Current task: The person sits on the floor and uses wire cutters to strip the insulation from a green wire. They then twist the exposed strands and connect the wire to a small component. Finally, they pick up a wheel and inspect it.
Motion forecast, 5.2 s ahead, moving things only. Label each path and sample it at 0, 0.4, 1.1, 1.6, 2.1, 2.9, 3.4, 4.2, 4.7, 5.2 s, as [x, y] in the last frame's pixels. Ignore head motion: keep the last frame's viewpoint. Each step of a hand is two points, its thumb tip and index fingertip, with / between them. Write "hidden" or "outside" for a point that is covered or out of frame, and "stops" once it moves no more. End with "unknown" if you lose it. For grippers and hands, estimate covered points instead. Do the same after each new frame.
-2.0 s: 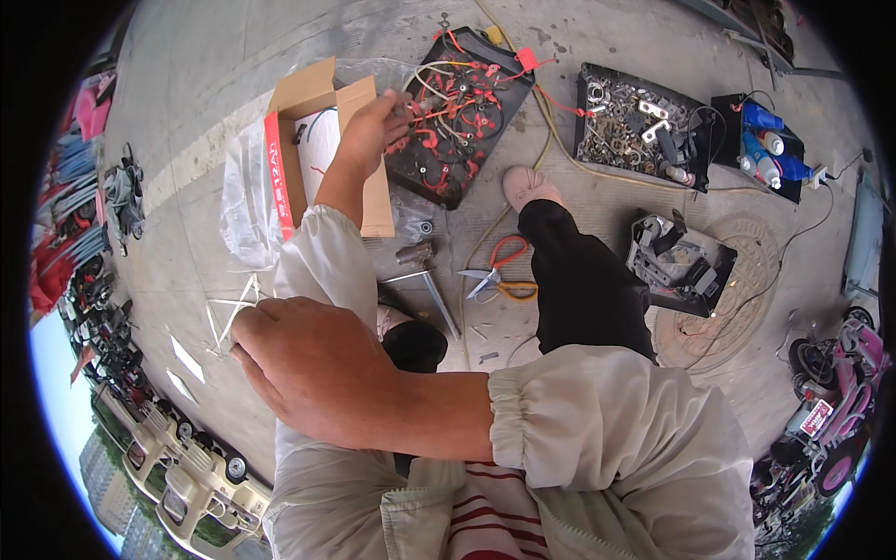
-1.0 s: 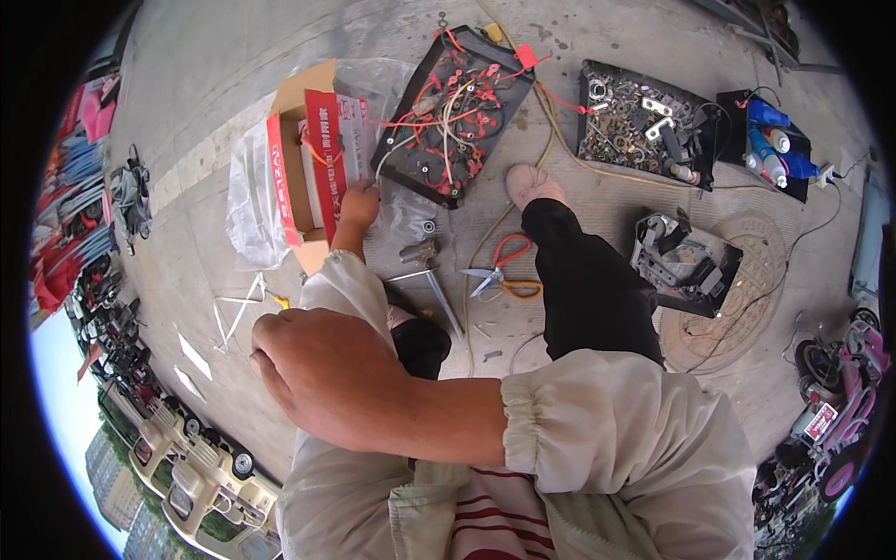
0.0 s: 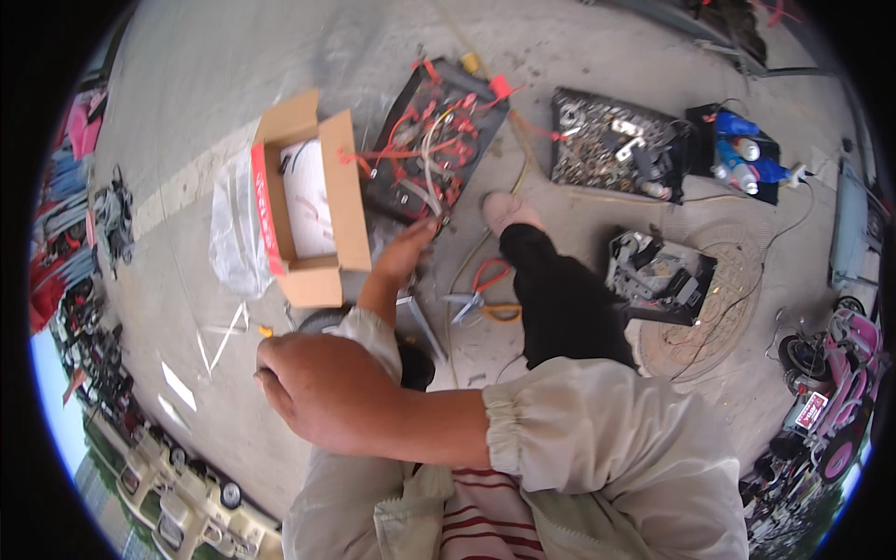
T-handle socket wrench: hidden hidden hidden hidden hidden hidden hidden [366, 420] [321, 459] [289, 508]
orange-topped stool: hidden hidden hidden hidden hidden hidden hidden [429, 526] [569, 452] [544, 459]
left hand: [429, 227]/[436, 222] [402, 305]/[408, 292] [363, 492]/[373, 461] [370, 407]/[383, 386] unknown
right hand: [268, 379]/[280, 375] [258, 350]/[273, 341] [375, 151]/[382, 145] [377, 345]/[383, 326] [478, 152]/[477, 135] unknown

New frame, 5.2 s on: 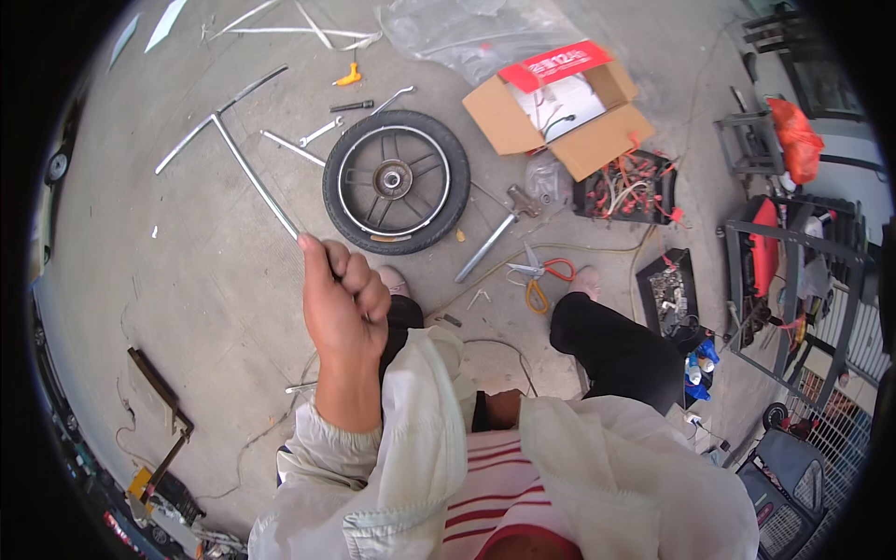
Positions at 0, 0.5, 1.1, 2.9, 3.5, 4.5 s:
T-handle socket wrench: [249, 171] [185, 202] [134, 289] [246, 288] [298, 288] [286, 277]
orange-topped stool: [483, 428] [470, 413] [491, 416] stops
left hand: [308, 239]/[342, 270] [245, 262]/[288, 272] [230, 343]/[275, 358] [267, 307]/[276, 322] [314, 312]/[319, 326] [319, 261]/[300, 250]
right hand: [483, 416]/[495, 407] [478, 375]/[484, 367] [490, 448]/[486, 436] [618, 366]/[623, 370] [570, 260]/[576, 257] [362, 225]/[369, 220]

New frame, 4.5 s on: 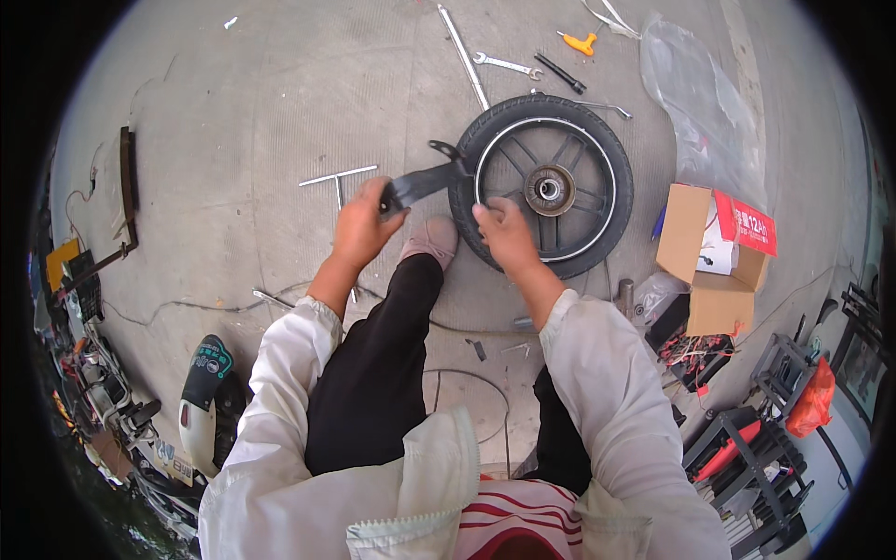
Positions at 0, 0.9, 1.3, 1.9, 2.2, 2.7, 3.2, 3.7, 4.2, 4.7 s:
black spoked wheel with tire: [545, 188] [549, 163] [541, 164] stops
T-handle socket wrench: [339, 196] [339, 196] [339, 196] [344, 215] [333, 140] [540, 195] [529, 190] [525, 188] [524, 185] [322, 158]
metal-handled hammer: [624, 297] [624, 297] [624, 297] [624, 297] [614, 313] [685, 331] [803, 326] [722, 266] [768, 286] [652, 302]
bent black metal bracket: [424, 179] [456, 149] [496, 152] stops
left hand: [401, 211]/[387, 180] [452, 155]/[463, 128] [395, 182]/[386, 154] [364, 265]/[361, 267] [332, 205]/[346, 226] [459, 224]/[450, 234] [462, 211]/[448, 218] [462, 214]/[450, 220] [452, 218]/[443, 238] [336, 205]/[332, 214]
right hand: [479, 210]/[487, 207] [489, 232]/[515, 202] [473, 228]/[501, 195] [572, 317]/[579, 311] [571, 301]/[567, 314] [604, 315]/[601, 324] [633, 308]/[624, 320] [685, 284]/[656, 281] [647, 264]/[637, 273] [618, 320]/[629, 326]

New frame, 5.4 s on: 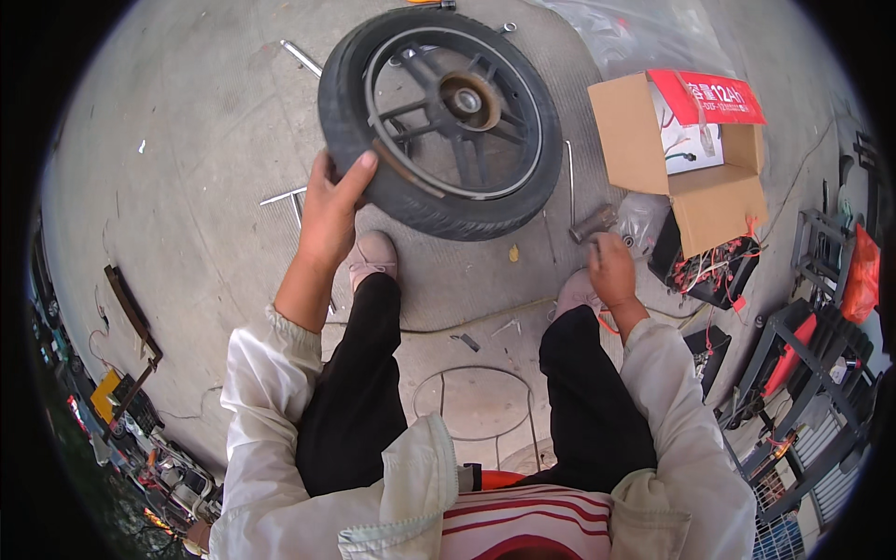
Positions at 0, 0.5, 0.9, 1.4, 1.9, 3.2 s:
black spoked wheel with tire: [440, 123] [517, 95] [487, 88] [459, 118] [457, 145] [562, 128]
metal-handled hammer: [599, 238] [642, 237] stops
small metal bushing: hidden hidden hidden [567, 277] [586, 234] [628, 191]
left hand: [376, 154]/[363, 144] [535, 36]/[464, 43] [469, 25]/[426, 44] [422, 141]/[396, 137] [406, 203]/[393, 194] [503, 217]/[499, 127]
right hand: [593, 253]/[595, 243] [452, 156]/[436, 130] [450, 155]/[450, 137] [561, 278]/[562, 263] [588, 239]/[589, 224] [640, 189]/[626, 168]

